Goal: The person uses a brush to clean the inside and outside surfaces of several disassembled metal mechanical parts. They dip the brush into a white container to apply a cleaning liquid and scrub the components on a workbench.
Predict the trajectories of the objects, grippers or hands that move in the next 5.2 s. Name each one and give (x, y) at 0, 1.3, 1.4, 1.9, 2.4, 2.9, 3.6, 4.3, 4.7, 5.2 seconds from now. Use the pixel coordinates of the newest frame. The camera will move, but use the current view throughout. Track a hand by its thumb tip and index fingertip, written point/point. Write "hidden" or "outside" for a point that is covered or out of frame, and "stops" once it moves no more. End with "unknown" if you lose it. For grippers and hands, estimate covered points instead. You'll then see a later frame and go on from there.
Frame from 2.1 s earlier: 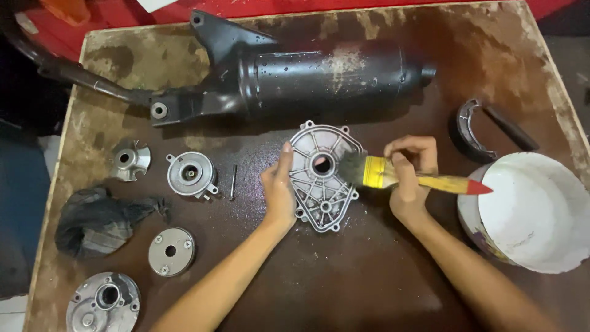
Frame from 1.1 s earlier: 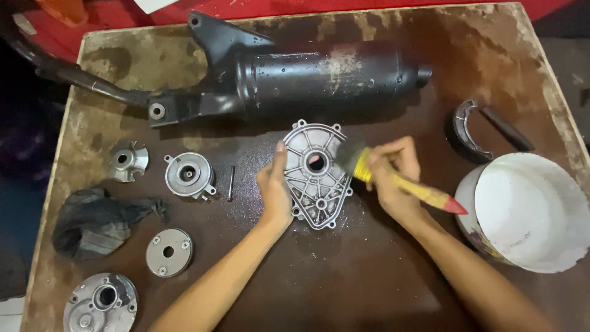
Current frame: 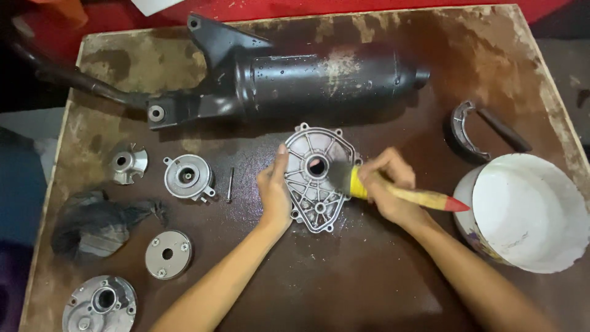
yellow paintbrush with red tip: (396, 192) (396, 191) (393, 201) (394, 189) (400, 180) (397, 182) (519, 214) outside (386, 196) (365, 184)
left hand: (281, 150)/(302, 157) (282, 148)/(303, 156) (285, 151)/(304, 159) (281, 148)/(302, 156) (280, 147)/(302, 156) (280, 147)/(300, 150) (284, 145)/(297, 155) (283, 144)/(300, 149) (285, 147)/(302, 159) (296, 152)/(315, 160)
right hand: (372, 165)/(380, 164) (370, 167)/(376, 166) (362, 182)/(368, 182) (372, 162)/(377, 161) (371, 160)/(375, 160) (353, 175)/(359, 174) (454, 191)/(460, 188) (556, 168)/(562, 167) (347, 198)/(344, 183) (325, 190)/(322, 183)

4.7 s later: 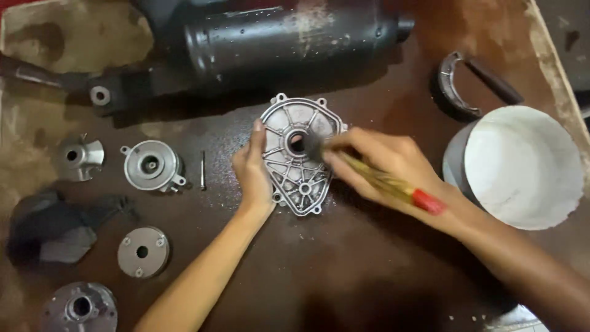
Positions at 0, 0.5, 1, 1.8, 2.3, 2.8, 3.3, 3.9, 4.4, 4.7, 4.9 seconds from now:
yellow paintbrush with red tip: (371, 174) (347, 162) (343, 163) (347, 173) (379, 175) (388, 168) (383, 154) (384, 168) (384, 159) stops
ribbed aluminium gearbox cover: (301, 153) (307, 161) (307, 165) (307, 161) (297, 148) (294, 149) stops
left hand: (257, 125)/(278, 137) (269, 130)/(292, 137) (271, 133)/(287, 154) (268, 131)/(285, 149) (251, 122)/(278, 127) (248, 123)/(273, 134) (244, 123)/(270, 129) (245, 124)/(272, 130) (240, 122)/(269, 131) (246, 127)/(272, 133) (244, 125)/(271, 136)
right hand: (327, 180)/(323, 163) (303, 172)/(299, 164) (300, 159)/(306, 141) (308, 159)/(310, 150) (349, 148)/(352, 147) (359, 143)/(361, 141) (360, 134)/(361, 133) (355, 137)/(360, 136) (363, 131)/(366, 129) (359, 141)/(360, 139) (357, 146)/(357, 143)

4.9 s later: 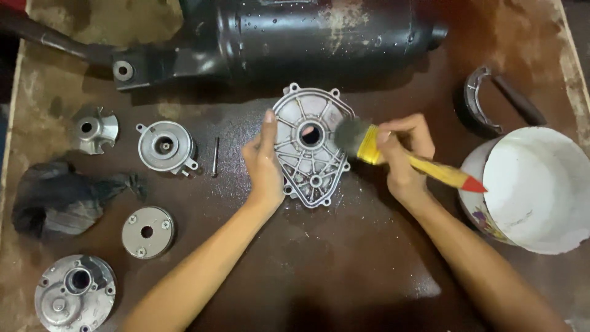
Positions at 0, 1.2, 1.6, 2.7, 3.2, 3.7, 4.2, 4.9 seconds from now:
yellow paintbrush with red tip: (408, 160) (402, 170) (402, 169) (403, 172) (397, 173) (395, 164) (405, 162) (402, 175)
right hand: (380, 149)/(380, 146) (381, 136)/(386, 135) (358, 165)/(365, 163) (358, 167)/(368, 164) (369, 147)/(372, 144) (376, 135)/(376, 134) (376, 144)/(378, 141) (373, 150)/(379, 149)

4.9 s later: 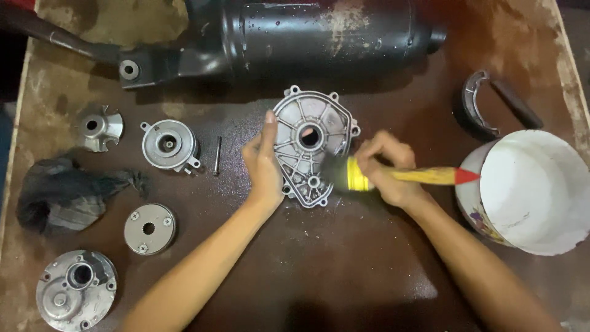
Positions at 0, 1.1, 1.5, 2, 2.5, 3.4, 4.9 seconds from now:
yellow paintbrush with red tip: (398, 175) (370, 174) (384, 182) outside (534, 36) hidden (313, 127)
ribbed aluminium gearbox cover: (312, 146) (310, 153) (317, 158) outside outside (495, 39) (495, 39)
round metal housing with mounting tabs: (169, 145) (169, 145) (169, 145) (169, 145) (169, 145) (169, 145) (223, 126)
left hand: (268, 119)/(290, 125) (278, 119)/(297, 123) (291, 122)/(312, 133) (457, 57)/(466, 62) (489, 10)/(455, 15) (541, 76)/(535, 52) (261, 161)/(166, 93)
right hand: (370, 150)/(376, 150) (340, 141)/(339, 138) (336, 172)/(333, 160) (570, 64)/(560, 67) (526, 14)/(537, 12) (484, 37)/(488, 20) (274, 117)/(274, 108)

